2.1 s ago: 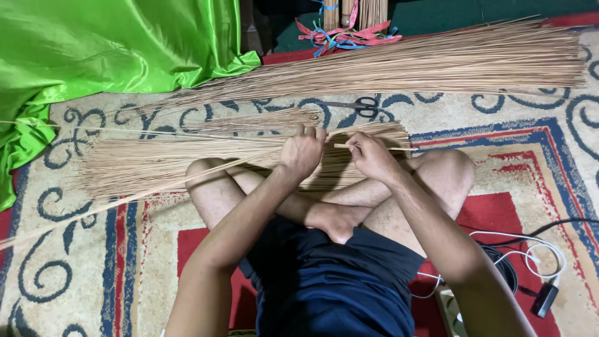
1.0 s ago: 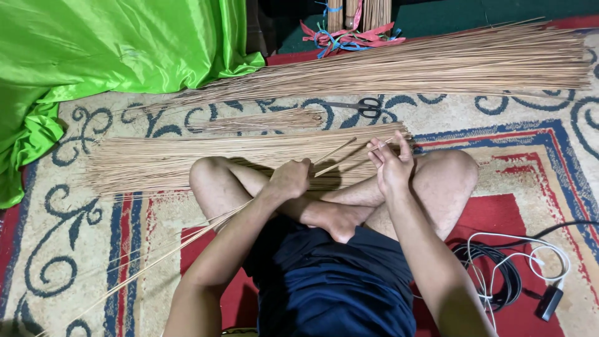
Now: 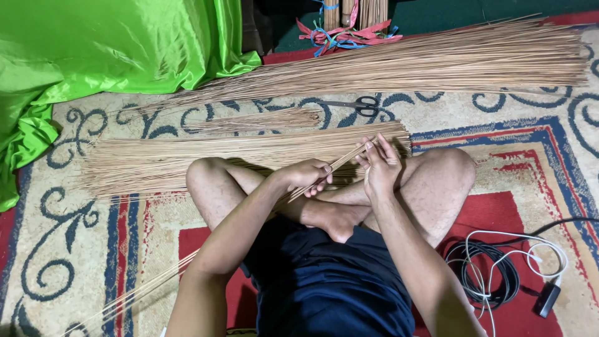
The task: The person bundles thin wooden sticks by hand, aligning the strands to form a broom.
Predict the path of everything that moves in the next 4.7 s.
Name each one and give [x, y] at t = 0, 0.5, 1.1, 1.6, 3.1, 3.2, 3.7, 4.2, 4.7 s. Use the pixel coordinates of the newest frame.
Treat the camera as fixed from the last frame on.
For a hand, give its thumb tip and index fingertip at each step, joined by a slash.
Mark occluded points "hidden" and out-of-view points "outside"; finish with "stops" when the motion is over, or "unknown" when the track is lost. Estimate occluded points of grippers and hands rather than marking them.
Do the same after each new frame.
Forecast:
small bunch of thin wooden sticks: [192, 256] [196, 244] [199, 187] [201, 170] [189, 197] stops
left hand: [328, 169]/[329, 180] [329, 168]/[323, 180] [314, 182]/[313, 176] [313, 178]/[313, 176] [281, 172]/[282, 170] stops
right hand: [366, 144]/[378, 134] [365, 145]/[377, 135] [416, 118]/[381, 118] [342, 184]/[345, 179] [367, 160]/[366, 151] [367, 163]/[365, 151] [367, 163]/[365, 160] [364, 162]/[364, 157] [364, 160]/[363, 155]

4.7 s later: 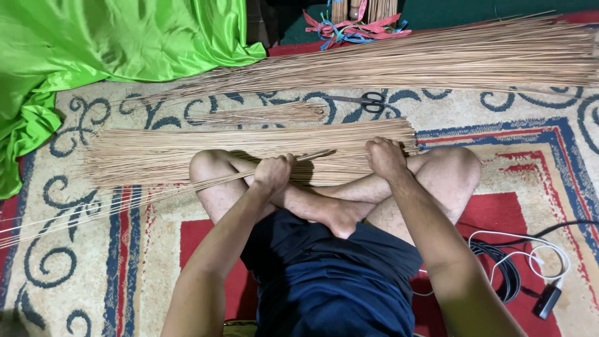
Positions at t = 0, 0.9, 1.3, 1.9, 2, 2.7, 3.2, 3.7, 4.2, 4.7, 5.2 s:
small bunch of thin wooden sticks: [192, 187] [200, 174] [216, 180] [216, 198] [216, 195] [215, 233] [207, 237] [210, 180] [205, 176] [202, 159] [208, 171]
left hand: [284, 168]/[285, 164] [306, 134]/[306, 134] [326, 147]/[326, 148] [314, 157]/[311, 155] [320, 159]/[320, 153] [337, 169]/[333, 171] [340, 167]/[333, 174] [328, 164]/[319, 165] [331, 172]/[323, 170] [324, 172]/[318, 170] [333, 169]/[324, 167]
right hand: [369, 157]/[367, 151] [375, 140]/[375, 134] [356, 157]/[352, 153] [368, 148]/[368, 147] [363, 148]/[364, 149] [367, 150]/[380, 140] [366, 151]/[377, 140] [405, 137]/[394, 133] [408, 119]/[365, 122] [351, 154]/[349, 135] [350, 165]/[348, 159]

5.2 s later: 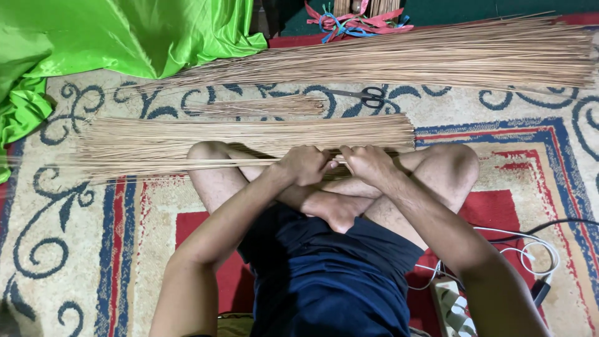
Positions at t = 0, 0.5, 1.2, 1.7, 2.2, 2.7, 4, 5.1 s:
small bunch of thin wooden sticks: [206, 163] [207, 138] [208, 155] [200, 160] [183, 170] [185, 172] [188, 172] [191, 174]
left hand: [333, 164]/[323, 162] [323, 163]/[326, 158] [322, 161]/[324, 160] [311, 162]/[312, 161] [276, 152]/[269, 156] [275, 159]/[276, 155] [277, 157]/[276, 155] [276, 148]/[276, 146]
right hand: [349, 160]/[347, 154] [339, 169]/[348, 171] [341, 164]/[350, 160] [400, 112]/[362, 115] [371, 138]/[371, 133] [369, 148]/[366, 144] [361, 152]/[363, 147] [363, 146]/[365, 136]

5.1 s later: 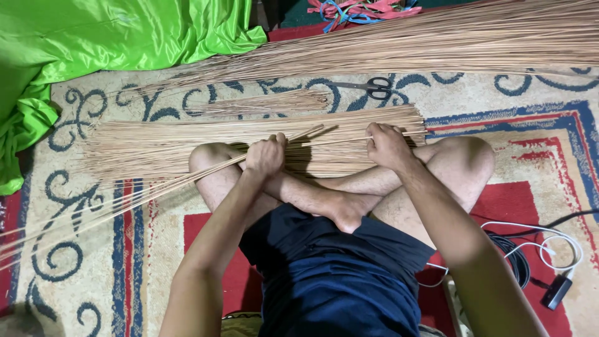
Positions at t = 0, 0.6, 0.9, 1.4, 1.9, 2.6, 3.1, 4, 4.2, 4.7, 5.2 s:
small bunch of thin wooden sticks: [192, 178] [216, 152] [222, 191] [212, 208] [219, 214] [216, 223] [213, 227] [212, 182] [215, 161] [210, 166] [212, 150]
left hand: [278, 148]/[278, 146] [332, 110]/[327, 107] [327, 138]/[323, 135] [310, 151]/[305, 147] [333, 144]/[328, 147] [341, 151]/[337, 156] [344, 153]/[338, 160] [341, 157]/[329, 159] [351, 172]/[341, 168] [343, 165]/[336, 161] [337, 164]/[332, 161]
right hand: [368, 141]/[370, 131] [381, 127]/[377, 121] [363, 142]/[358, 139] [391, 121]/[393, 115] [374, 129]/[388, 116] [373, 127]/[383, 115] [371, 129]/[381, 117] [437, 113]/[410, 108] [403, 107]/[362, 115] [436, 108]/[390, 107] [349, 172]/[349, 168]

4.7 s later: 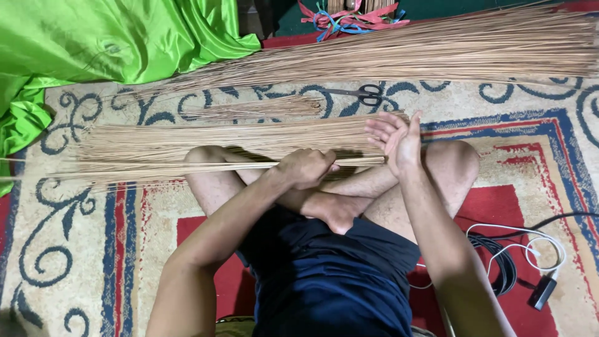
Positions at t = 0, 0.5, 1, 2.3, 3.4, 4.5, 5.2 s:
small bunch of thin wooden sticks: [206, 168] [208, 153] [208, 149] [203, 164] [186, 180] stops
left hand: [335, 167]/[328, 164] [330, 167]/[325, 165] [320, 161]/[323, 160] [314, 161]/[318, 161] [276, 161]/[276, 156] stops
right hand: [424, 114]/[381, 113] [341, 176]/[341, 172] [340, 167]/[348, 164] [386, 116]/[350, 124] [369, 145]/[366, 142] [370, 150]/[368, 142] [367, 145]/[365, 144]

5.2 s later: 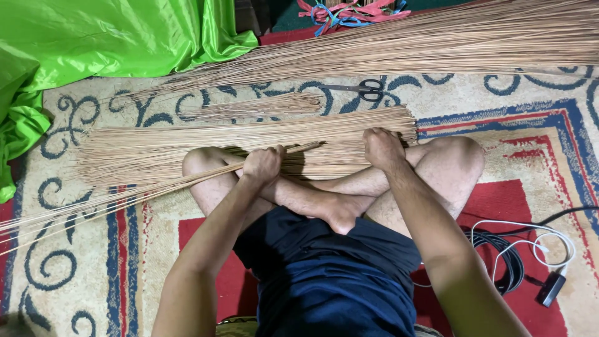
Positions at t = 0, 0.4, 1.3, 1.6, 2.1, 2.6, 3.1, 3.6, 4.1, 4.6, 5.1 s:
small bunch of thin wooden sticks: [187, 180] [188, 179] [199, 171] [213, 199] [204, 216] [190, 240] [180, 259] [169, 277] [168, 291] [203, 209] [203, 174]
left hand: [275, 158]/[276, 155] [276, 158]/[277, 154] [307, 124]/[304, 120] [318, 144]/[313, 143] [304, 159]/[303, 154] [311, 153]/[311, 158] [329, 152]/[328, 164] [330, 157]/[326, 167] [332, 157]/[327, 165] [329, 155]/[320, 161] [331, 162]/[321, 160]
right hand: [368, 142]/[366, 141] [367, 143]/[364, 141] [369, 133]/[363, 129] [353, 146]/[347, 145] [385, 129]/[385, 122] [378, 121]/[391, 107] [361, 125]/[369, 117] [359, 127]/[367, 121] [358, 128]/[366, 121] [383, 125]/[380, 120] [432, 100]/[387, 101]

